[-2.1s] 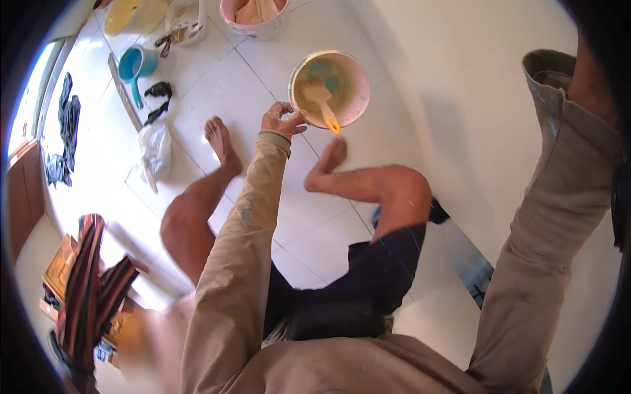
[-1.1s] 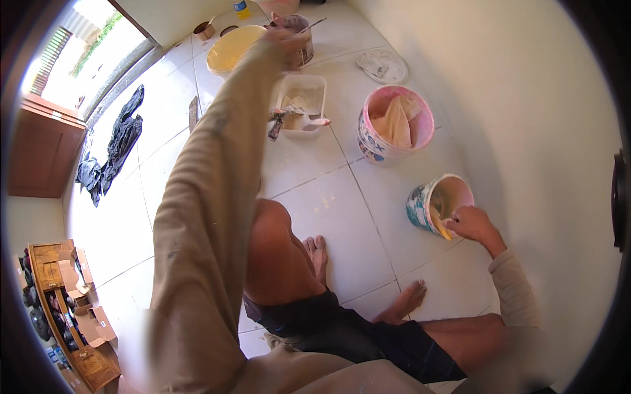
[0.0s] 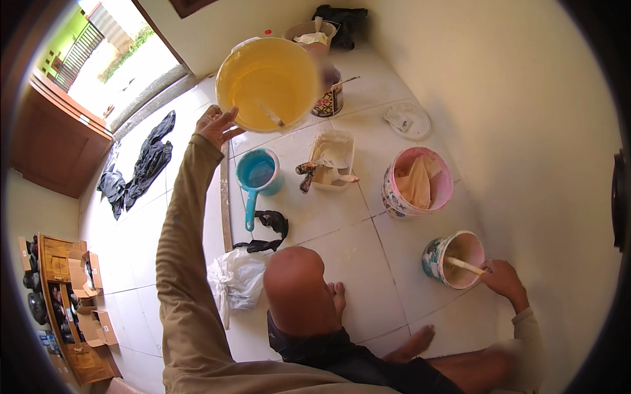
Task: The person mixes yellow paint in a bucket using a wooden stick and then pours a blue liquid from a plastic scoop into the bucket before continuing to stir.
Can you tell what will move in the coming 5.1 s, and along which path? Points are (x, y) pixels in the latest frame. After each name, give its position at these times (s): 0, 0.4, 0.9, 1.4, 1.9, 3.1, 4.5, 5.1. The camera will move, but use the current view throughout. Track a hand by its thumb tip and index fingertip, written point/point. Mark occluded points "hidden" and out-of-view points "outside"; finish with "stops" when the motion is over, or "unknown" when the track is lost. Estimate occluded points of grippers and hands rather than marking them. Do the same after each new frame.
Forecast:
wide paintbrush with yellow handle: (465, 265) (476, 276) (511, 267) (517, 260) (501, 269) (353, 236) (368, 242) (360, 236)
large yellow paint bucket: (268, 85) (355, 170) (425, 254) (391, 283) (404, 278) (406, 281) (412, 291) (407, 284)
wooden stirring stick: (270, 113) (270, 113) (270, 113) (270, 113) (270, 113) (407, 295) (433, 295) (424, 292)
left hand: (235, 107)/(232, 107) (298, 185)/(294, 171) (395, 248)/(381, 237) (354, 295)/(357, 281) (372, 299)/(370, 294) (365, 278)/(356, 275) (378, 290)/(372, 285) (369, 282)/(362, 274)
right hand: (484, 277)/(483, 270) (494, 284)/(492, 280) (513, 286)/(509, 285) (510, 286)/(506, 277) (493, 297)/(490, 290) (412, 310)/(417, 304) (434, 312)/(437, 308) (435, 300)/(438, 298)

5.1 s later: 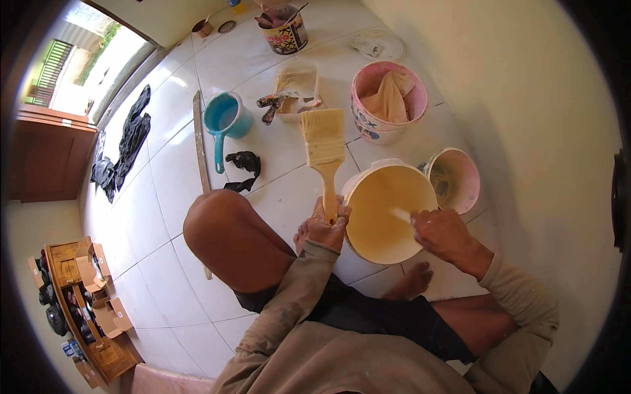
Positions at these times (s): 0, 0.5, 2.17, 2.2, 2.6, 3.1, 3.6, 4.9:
wide paintbrush with yellow handle: (325, 158) (321, 153) (468, 156) (469, 153) (460, 140) (474, 132) (478, 132) (417, 194)
wooden stirring stick: (402, 215) (393, 230) (404, 227) (404, 227) (393, 219) (386, 191) (370, 190) (330, 201)
left hand: (345, 210)/(337, 202) (346, 204)/(339, 199) (394, 262)/(392, 260) (383, 258)/(381, 256) (404, 254)/(414, 243) (378, 200)/(368, 190) (363, 190)/(359, 181) (290, 206)/(284, 196)
right hand: (421, 229)/(424, 227) (416, 234)/(418, 232) (452, 187)/(442, 196) (458, 184)/(449, 192) (461, 175)/(460, 181) (483, 169)/(475, 178) (496, 176)/(485, 162) (469, 207)/(445, 192)

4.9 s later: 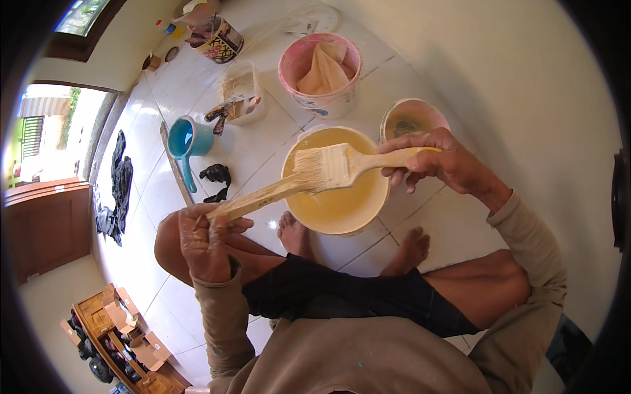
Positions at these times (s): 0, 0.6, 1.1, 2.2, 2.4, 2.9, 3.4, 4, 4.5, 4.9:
wide paintbrush with yellow handle: (350, 164) (363, 169) (375, 142) (509, 77) (505, 92) (473, 109) hidden hidden hidden hidden
large yellow paint bucket: (336, 181) (336, 181) (336, 181) (336, 181) (336, 181) (344, 182) (335, 257) hidden hidden hidden
wooden stirring stick: (260, 198) (245, 190) (255, 193) (402, 133) (400, 117) stops
left hand: (222, 214)/(217, 205) (173, 238)/(173, 229) (185, 246)/(187, 240) (390, 113)/(389, 103) (319, 82)/(316, 68) (298, 204)/(291, 200) (274, 297)/(253, 284) unknown
right hand: (417, 163)/(387, 153) (422, 157)/(397, 157) (441, 141)/(409, 137) (573, 106)/(548, 87) (569, 108)/(549, 94) (543, 91)/(514, 98) unknown

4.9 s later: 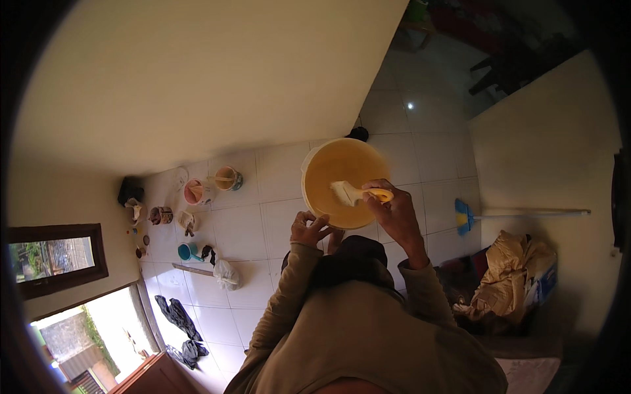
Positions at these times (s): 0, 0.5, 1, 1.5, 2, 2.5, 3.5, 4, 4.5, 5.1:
wide paintbrush with yellow handle: (356, 194) (339, 230) (301, 237) (289, 245) (278, 239) (281, 219) (271, 234) (268, 222) (250, 219) (225, 211)
large yellow paint bucket: (346, 183) (331, 217) (301, 230) (291, 230) (277, 233) (275, 229) (270, 229) (256, 229) (240, 227) (223, 212)
left hand: (326, 216)/(317, 218) (306, 247)/(299, 245) (282, 263)/(275, 260) (273, 264)/(269, 260) (266, 269)/(259, 262) (262, 264)/(257, 258) (259, 262)/(252, 256) (252, 263)/(244, 256) (242, 258)/(234, 249) (228, 237)/(218, 233)
right hand: (369, 197)/(368, 189) (353, 241)/(354, 228) (312, 252)/(303, 235) (300, 258)/(297, 241) (285, 251)/(283, 235) (287, 224)/(274, 206) (274, 233)/(259, 223) (275, 230)/(264, 217) (262, 227)/(250, 213) (235, 217)/(227, 208)

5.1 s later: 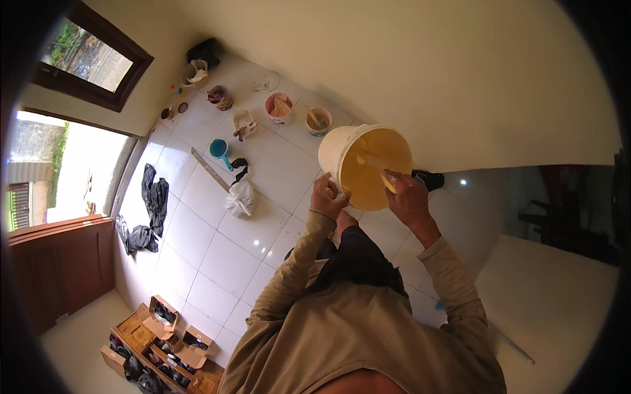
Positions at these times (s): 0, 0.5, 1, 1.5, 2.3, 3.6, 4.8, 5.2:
wide paintbrush with yellow handle: (381, 172) (333, 146) (305, 144) (301, 130) (303, 125) (315, 130) (294, 118) (332, 108)
large yellow paint bucket: (367, 166) (318, 137) (290, 140) (286, 136) stops
left hand: (345, 190)/(332, 177) (309, 163)/(297, 156) (287, 155)/(280, 156) (276, 148)/(274, 150) (265, 142)/(265, 141) stops
right hand: (387, 185)/(386, 171) (334, 145)/(331, 137) (306, 143)/(303, 139) (305, 129)/(304, 128) (314, 132)/(307, 127) (319, 132)/(318, 129) (297, 116)/(295, 113) (332, 121)/(335, 118)

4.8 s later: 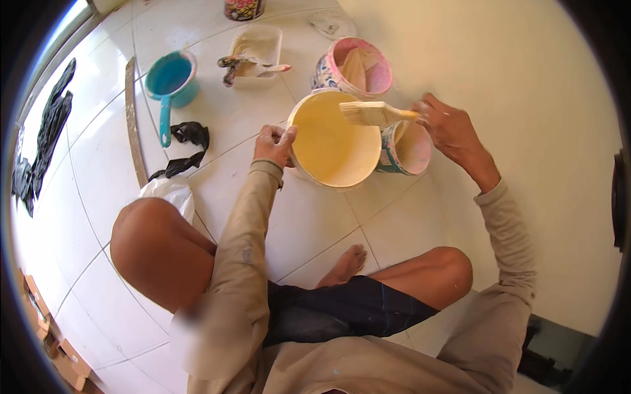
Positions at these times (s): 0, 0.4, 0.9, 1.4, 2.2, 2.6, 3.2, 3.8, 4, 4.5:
wide paintbrush with yellow handle: (380, 114) (435, 144) (417, 137) (421, 142) stops
large yellow paint bucket: (335, 139) (326, 138) (320, 138) (321, 139) (329, 157) (321, 158) stops
cream-colored cloth: (357, 66) (357, 66) (357, 66) (357, 66) (347, 67) (363, 61) (387, 51) (484, 46) (513, 99) (553, 195)
left hand: (294, 127)/(285, 134) (288, 127)/(279, 134) (281, 126)/(272, 135) (285, 132)/(277, 138) (290, 155)/(283, 164) (281, 154)/(274, 164) (277, 142)/(260, 129) (468, 30)/(463, 10) (503, 85)/(489, 65) (567, 189)/(567, 183)
right hand: (425, 121)/(422, 112) (445, 174)/(443, 170) (421, 158)/(428, 151) (433, 138)/(434, 132) (354, 72)/(355, 70) (380, 58)/(382, 54) (422, 33)/(421, 30) (528, 42)/(524, 41) (554, 89)/(550, 87) (559, 181)/(554, 167)

